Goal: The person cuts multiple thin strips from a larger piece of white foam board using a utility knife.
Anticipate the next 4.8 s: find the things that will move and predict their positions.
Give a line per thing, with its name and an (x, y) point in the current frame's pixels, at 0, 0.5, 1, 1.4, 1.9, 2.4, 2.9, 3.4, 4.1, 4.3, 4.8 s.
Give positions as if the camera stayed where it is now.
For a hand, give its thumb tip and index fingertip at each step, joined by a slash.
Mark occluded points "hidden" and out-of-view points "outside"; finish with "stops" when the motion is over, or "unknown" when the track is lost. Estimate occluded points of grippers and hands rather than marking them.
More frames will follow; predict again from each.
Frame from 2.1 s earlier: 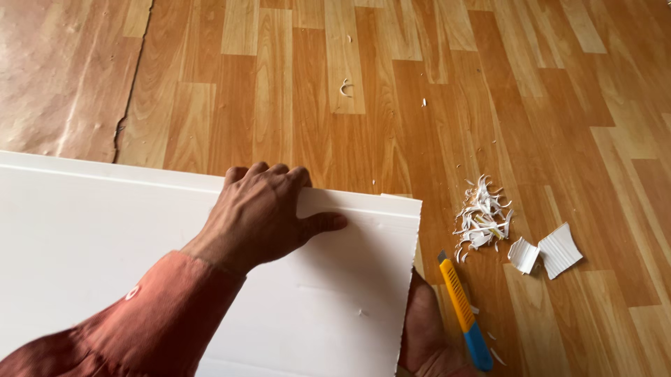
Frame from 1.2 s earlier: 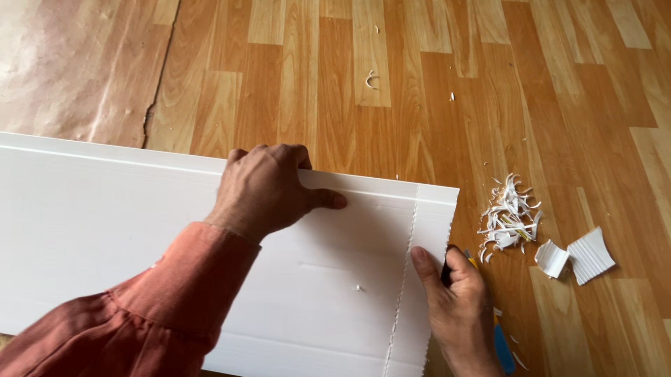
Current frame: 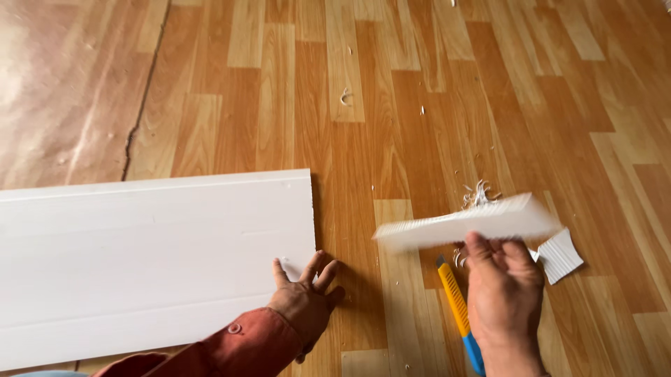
large white foam board: (142, 270) (93, 215) (128, 206) stops
narrow white strip with gold bands: (469, 225) (347, 254) (374, 268) (338, 248) (335, 263) (329, 257) (325, 248) (323, 245) stops
yellow and blue utility knife: (461, 317) (461, 317) (461, 317) (473, 313) (480, 301) (467, 291) (436, 259) (406, 267) (372, 261) (368, 259) (369, 255)
left hand: (307, 361)/(345, 292) (252, 254)/(259, 231) (336, 304)/(361, 252) (322, 261)/(337, 225) (350, 272)/(368, 255) (352, 274)/(369, 243) (371, 272)/(377, 234) (377, 269)/(373, 236) (381, 268)/(381, 230) (381, 265)/(380, 228) (377, 261)/(379, 227)
right hand: (469, 239)/(474, 225) (325, 304)/(329, 280) (447, 267)/(462, 265) (437, 275)/(449, 270) (446, 254)/(444, 245) (427, 263)/(428, 257) (416, 260)/(421, 254) (402, 255)/(411, 255) (399, 256)/(410, 259) (400, 257)/(410, 258) (405, 249)/(415, 256)

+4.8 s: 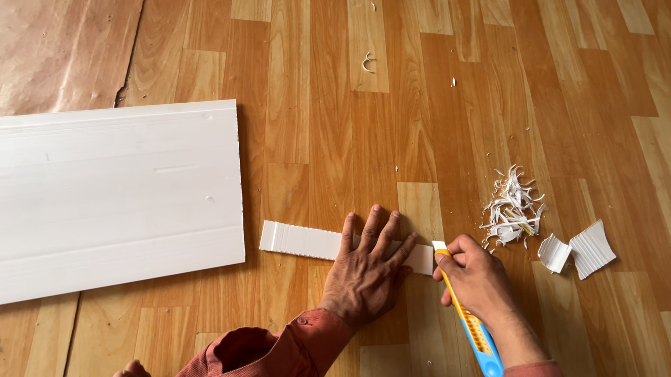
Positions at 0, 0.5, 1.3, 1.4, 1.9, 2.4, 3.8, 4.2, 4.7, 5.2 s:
narrow white strip with gold bands: (350, 247) (349, 247) (347, 216) (347, 217) (340, 220) (341, 220) (325, 230) (354, 265) (370, 246) (414, 243)
yellow and blue utility knife: (468, 312) (455, 312) (469, 310) (469, 309) (444, 299) (448, 296) outside outside stops
left hand: (410, 271)/(412, 232) (409, 271)/(411, 232) (401, 254)/(404, 234) (404, 254)/(405, 236) (406, 254)/(404, 240) (403, 253)/(404, 243) (409, 259)/(417, 253) (420, 279)/(448, 239) (419, 273)/(446, 239) (451, 281)/(501, 234)
right hand: (435, 255)/(445, 262) (434, 264)/(442, 257) (434, 254)/(439, 252) (433, 252)/(438, 253) (425, 248)/(431, 246) (425, 243)/(431, 243) (446, 269)/(450, 266) (457, 256)/(444, 252) (463, 255)/(451, 256) (493, 253)/(463, 242)

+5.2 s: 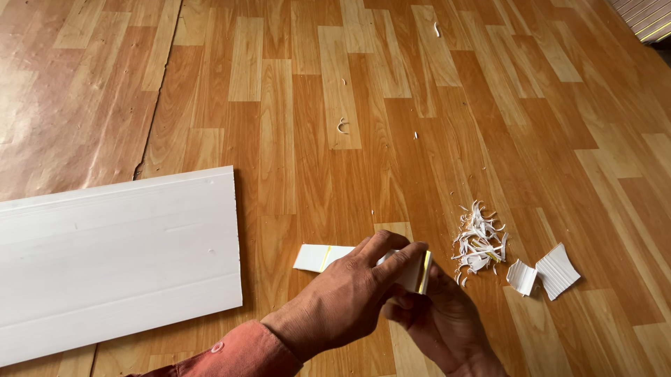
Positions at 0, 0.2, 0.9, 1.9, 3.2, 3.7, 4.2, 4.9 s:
narrow white strip with gold bands: (360, 265) (348, 264) (326, 265) (320, 298) (288, 306) (289, 310) (288, 303) (286, 303)
yellow and blue utility knife: (424, 348) (424, 348) (424, 348) (441, 308) (366, 333) (347, 360) (354, 358) (356, 363)
small white offcut: hidden hidden (416, 267) hidden (447, 280) stops
left hand: (386, 294)/(420, 249) (378, 283)/(407, 239) (372, 280)/(393, 250) (371, 283)/(394, 269) (346, 298)/(343, 295) (347, 299)/(343, 303) (359, 303)/(352, 292) (360, 308)/(350, 299)
right hand: (433, 269)/(409, 262) (428, 265)/(411, 259) (413, 272)/(407, 267) (426, 273)/(428, 288) (372, 317)/(387, 304) (366, 318)/(378, 313) (370, 319)/(383, 298) (369, 323)/(384, 301)

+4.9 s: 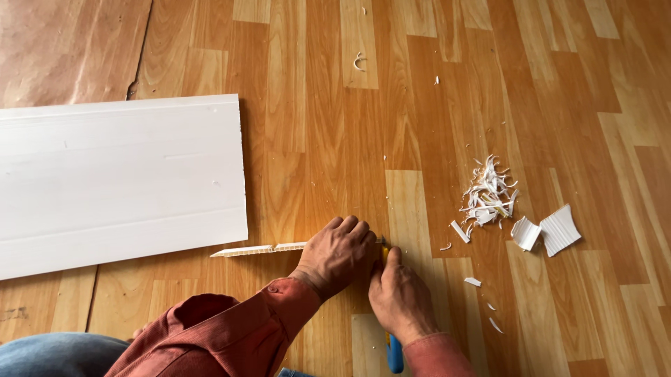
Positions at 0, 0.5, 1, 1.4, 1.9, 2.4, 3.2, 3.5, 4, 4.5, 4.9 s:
narrow white strip with gold bands: (299, 247) (303, 247) (305, 250) (299, 250) (299, 259) (297, 239) (329, 209) (296, 228) (291, 229) (288, 230) (298, 234)
yellow and blue utility knife: (391, 306) (393, 305) (392, 307) (388, 306) (388, 309) (387, 304) (422, 264) (390, 259) (392, 250) (394, 241) (408, 251)
left hand: (374, 257)/(364, 248) (374, 258)/(367, 252) (373, 256)/(371, 247) (374, 255)/(368, 249) (376, 254)/(367, 245) (371, 219)/(364, 221) (405, 219)/(417, 221) (370, 221)/(369, 216) (368, 219)/(370, 205) (346, 237)/(355, 208) (344, 226)/(347, 215)
right hand: (378, 272)/(394, 253) (380, 271)/(394, 255) (382, 276)/(390, 261) (382, 276)/(390, 259) (379, 275)/(375, 272) (379, 270)/(384, 264) (431, 241)/(421, 237) (386, 236)/(387, 232) (325, 200)/(329, 200) (382, 213)/(385, 216) (391, 221)/(398, 222)

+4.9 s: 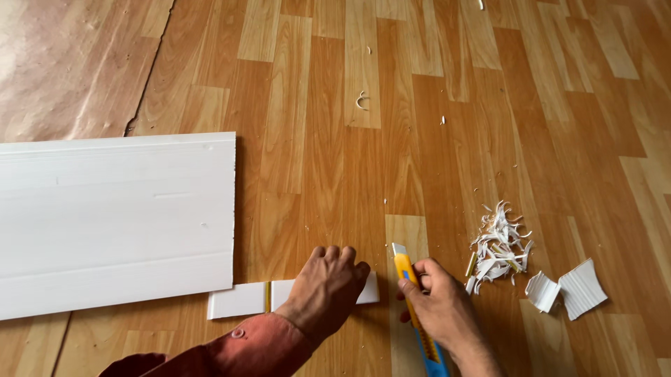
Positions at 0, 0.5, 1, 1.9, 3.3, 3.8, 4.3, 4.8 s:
narrow white strip with gold bands: (294, 295) (347, 287) (310, 262) stops
yellow and blue utility knife: (420, 317) (468, 288) (438, 305) (408, 332) (409, 333) (407, 324) (406, 342) (421, 329)
left hand: (346, 287)/(350, 273) (391, 309)/(414, 284) (358, 292)/(360, 255) (366, 281)/(362, 266) (379, 285)/(368, 264) (376, 282)/(368, 261) (361, 277)/(367, 260) (355, 274)/(369, 260)
right hand: (400, 280)/(408, 281) (460, 249)/(459, 249) (419, 264)/(421, 260) (395, 296)/(397, 253) (391, 288)/(400, 256) (395, 291)/(398, 248) (394, 298)/(396, 266) (398, 294)/(411, 264)

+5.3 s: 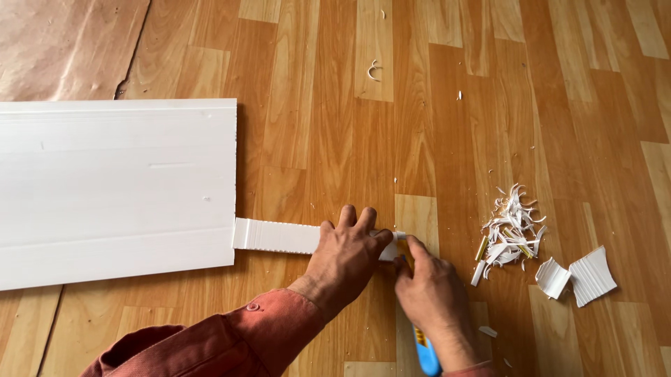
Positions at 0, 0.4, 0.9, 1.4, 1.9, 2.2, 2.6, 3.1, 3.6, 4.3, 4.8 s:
yellow and blue utility knife: (416, 309) (415, 306) (404, 314) (405, 334) (448, 316) (446, 291) (445, 287) (445, 289) (444, 301) (432, 300) (430, 294)
left hand: (383, 264)/(383, 240) (383, 264)/(384, 234) (384, 265)/(381, 237) (374, 266)/(383, 243) (361, 267)/(382, 240) (372, 265)/(383, 237) (375, 264)/(384, 240) (377, 266)/(384, 243) (378, 268)/(383, 246) stops
right hand: (403, 266)/(410, 237) (399, 259)/(411, 233) (401, 264)/(402, 235) (401, 300)/(407, 265) (423, 284)/(429, 259) (420, 263)/(421, 236) (418, 263)/(414, 235) (419, 264)/(412, 237) (422, 279)/(410, 244) (417, 280)/(413, 248) (415, 280)/(411, 245)

